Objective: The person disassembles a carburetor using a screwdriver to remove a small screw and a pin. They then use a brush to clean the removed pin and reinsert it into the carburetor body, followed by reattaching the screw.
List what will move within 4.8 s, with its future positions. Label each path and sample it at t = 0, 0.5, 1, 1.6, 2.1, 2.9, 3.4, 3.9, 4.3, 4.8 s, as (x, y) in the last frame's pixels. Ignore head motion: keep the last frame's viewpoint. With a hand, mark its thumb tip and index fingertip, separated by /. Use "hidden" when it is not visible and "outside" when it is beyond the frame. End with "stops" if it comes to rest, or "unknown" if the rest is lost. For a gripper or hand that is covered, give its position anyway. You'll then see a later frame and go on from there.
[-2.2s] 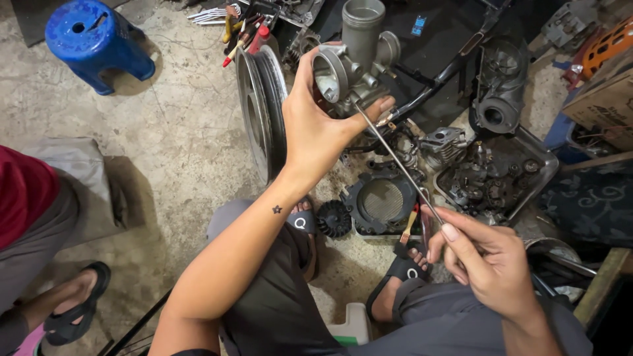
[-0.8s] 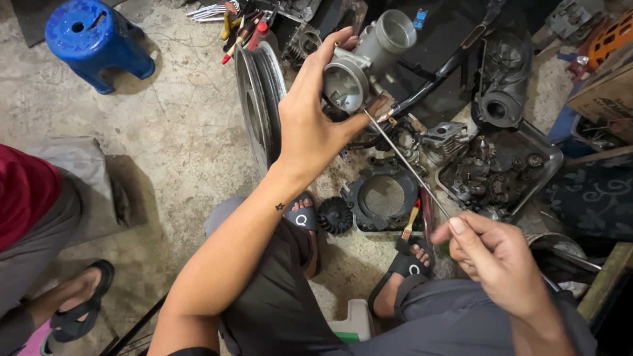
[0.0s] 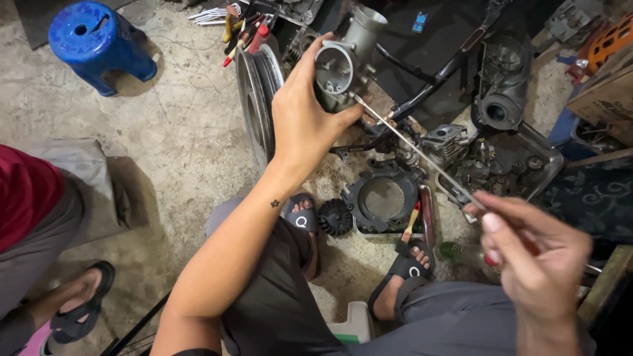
silver carburetor: (348, 61) (353, 68) (369, 85) (366, 87) stops
long orange-handled screwdriver: (445, 175) (460, 181) (485, 180) (484, 176) (471, 179) (481, 178) stops
small brass screw pin: (356, 98) (360, 102) (374, 115) stops
left hand: (358, 104)/(327, 35) (363, 111)/(331, 42) (377, 128)/(349, 67) (376, 125)/(351, 74) (376, 123)/(349, 68) stops
right hand: (487, 219)/(485, 194) (498, 212)/(500, 201) (547, 197)/(547, 201) (544, 194)/(538, 198) (531, 207)/(518, 217) (519, 210)/(543, 207) (526, 201)/(548, 193) (518, 210)/(542, 206) (515, 206)/(538, 195) (519, 206)/(541, 204)

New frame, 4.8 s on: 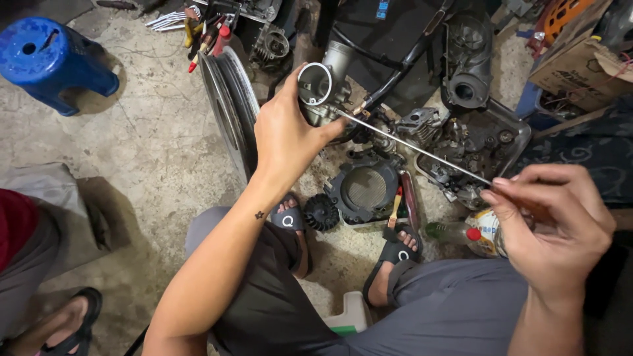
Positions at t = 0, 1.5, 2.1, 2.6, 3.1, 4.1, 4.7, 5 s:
silver carburetor: (324, 83) (313, 65) (319, 64) (324, 67) (320, 66) (308, 65) stops
long orange-handled screwdriver: (447, 163) (461, 157) (463, 158) (446, 163) (447, 164) (440, 165) (442, 162) (445, 162)
small brass screw pin: (337, 111) hidden hidden (328, 100) stops
left hand: (342, 120)/(306, 67) (336, 90)/(316, 71) (345, 101)/(322, 66) (351, 108)/(311, 42) (351, 107)/(305, 41) (337, 97)/(282, 39) (337, 99)/(287, 42) (340, 102)/(287, 44)
right hand: (485, 185)/(504, 181) (524, 183)/(529, 178) (526, 184)/(529, 180) (511, 188)/(514, 185) (515, 188)/(515, 185) (486, 186)/(496, 180) (481, 191)/(496, 170) (478, 188)/(497, 174)

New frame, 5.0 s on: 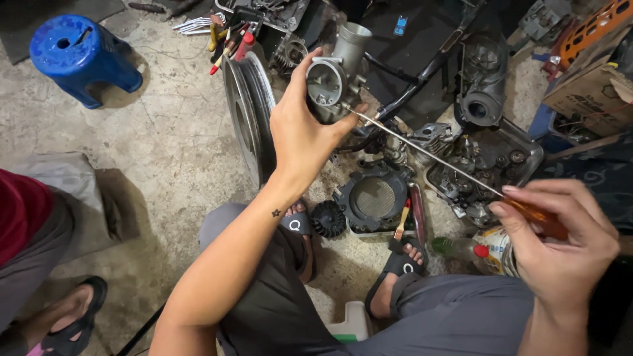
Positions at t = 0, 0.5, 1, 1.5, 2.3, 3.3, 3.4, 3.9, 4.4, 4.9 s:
silver carburetor: (336, 75) (338, 77) (341, 79) (352, 91) (421, 158) (419, 156) (421, 156) (427, 158) (420, 163) (417, 164)
long orange-handled screwdriver: (461, 173) (458, 176) (459, 179) (496, 165) (410, 142) (445, 131) (474, 131) (582, 135) (568, 132) (562, 139)
small brass screw pin: (348, 108) (349, 109) (352, 113) (363, 119) (423, 184) (432, 182) (445, 180) (465, 179) (455, 182) (444, 184)
left hand: (362, 109)/(317, 51) (362, 111)/(320, 52) (366, 111)/(322, 53) (377, 122)/(334, 73) (429, 192)/(404, 143) (428, 193)/(407, 136) (437, 195)/(411, 140) (441, 193)/(419, 144) (440, 185)/(420, 143) (433, 182)/(410, 147)
right hand: (492, 200)/(512, 187) (508, 204)/(511, 183) (506, 197)/(500, 196) (508, 189)/(501, 185) (427, 183)/(433, 185) (436, 190)/(441, 186) (447, 187)/(453, 180) (469, 181)/(479, 173) (459, 186)/(468, 176) (448, 190)/(459, 183)

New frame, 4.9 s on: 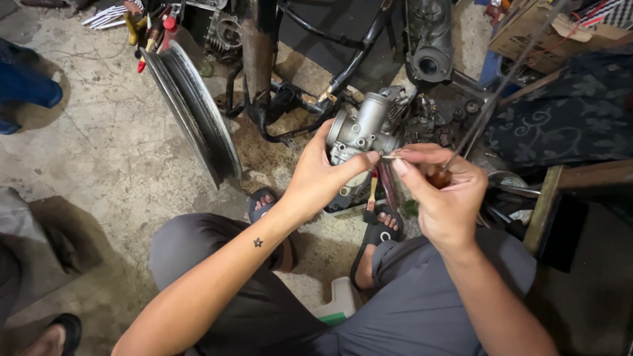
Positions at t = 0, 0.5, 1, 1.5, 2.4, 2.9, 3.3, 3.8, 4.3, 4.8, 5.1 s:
silver carburetor: (361, 140) (361, 138) (362, 138) (363, 136) (329, 124) (337, 164) (345, 173) (349, 173) (341, 182) stops
long orange-handled screwdriver: (497, 91) (499, 93) (491, 98) (490, 95) (530, 152) (532, 179) (522, 156) (504, 147) (494, 116) (382, 161) (369, 177)
small brass screw pin: (391, 157) (388, 158) (388, 157) (388, 157) (461, 132) (471, 141) (464, 145) (428, 146) (404, 110) (378, 101) (364, 99)
left hand: (378, 158)/(353, 123) (371, 156)/(348, 125) (384, 156)/(355, 121) (380, 161)/(351, 117) (321, 102)/(328, 105) (341, 162)/(324, 160) (350, 173)/(333, 169) (347, 177)/(334, 172) (406, 117)/(402, 121) (374, 102)/(379, 106) (360, 100)/(365, 99)
right hand: (395, 163)/(406, 153) (393, 166)/(403, 158) (390, 164)/(402, 156) (395, 159)/(404, 152) (465, 140)/(473, 138) (473, 146)/(474, 143) (464, 150)/(466, 136) (433, 146)/(434, 141) (404, 114)/(405, 109) (376, 170)/(368, 167) (355, 187)/(360, 185)

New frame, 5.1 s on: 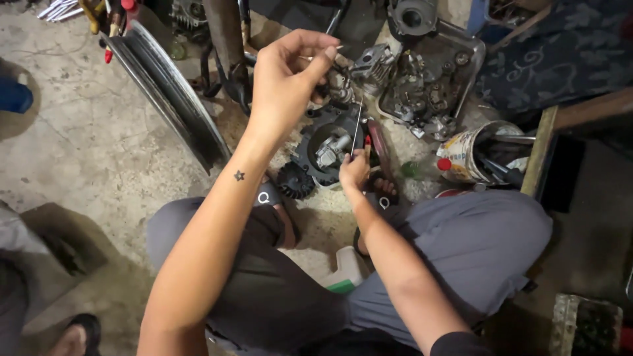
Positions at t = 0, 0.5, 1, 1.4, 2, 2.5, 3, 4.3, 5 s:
small brass screw pin: (337, 47) (327, 35) (328, 34) (327, 16) (340, 25) (357, 38) (373, 47) (365, 49) (357, 37)
wooden paintbrush with red tip: (367, 149) (367, 149) (365, 160) (360, 164) (460, 4) outside outside (544, 42) (536, 39)
left hand: (334, 49)/(339, 48) (326, 42)/(331, 39) (326, 42)/(330, 36) (327, 34)/(334, 22) (337, 41)/(337, 34) (352, 53)/(355, 42) (370, 62)/(368, 51) (366, 61)/(359, 49) (359, 53)/(347, 35)
right hand: (349, 155)/(353, 153) (362, 152)/(361, 155) (369, 170)/(371, 164) (360, 173)/(364, 171) (441, 19)/(464, 4) (465, 12)/(485, 0) (459, 31)/(488, 23) (431, 57)/(471, 53) (452, 43)/(487, 37)

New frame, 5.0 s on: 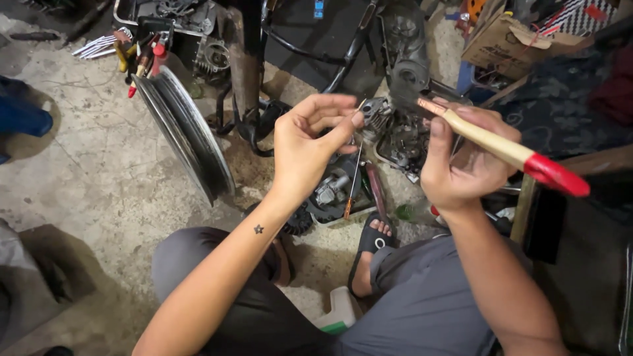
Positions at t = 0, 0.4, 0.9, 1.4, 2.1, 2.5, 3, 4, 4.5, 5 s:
small brass screw pin: (361, 105) (361, 114) (364, 113) (358, 107) (362, 111) (364, 107) (365, 108) (356, 111) (373, 114) (368, 113)
wooden paintbrush with red tip: (487, 140) (447, 162) (452, 172) (435, 173) (438, 173) (453, 146) (430, 147) (426, 189) (476, 153) (450, 159)
left hand: (362, 117)/(352, 102) (365, 119)/(357, 106) (364, 119)/(360, 106) (353, 114)/(358, 106) (361, 119)/(360, 109) (355, 114)/(355, 106) (356, 114)/(357, 107) (355, 115)/(360, 115) (372, 125)/(364, 112) (358, 124)/(360, 110)
right hand: (438, 117)/(466, 114) (400, 133)/(421, 127) (399, 140)/(420, 139) (395, 143)/(413, 141) (394, 138)/(407, 134) (411, 114)/(426, 109) (403, 123)/(410, 121) (392, 154)/(400, 154) (425, 123)/(444, 118) (413, 127)/(423, 126)

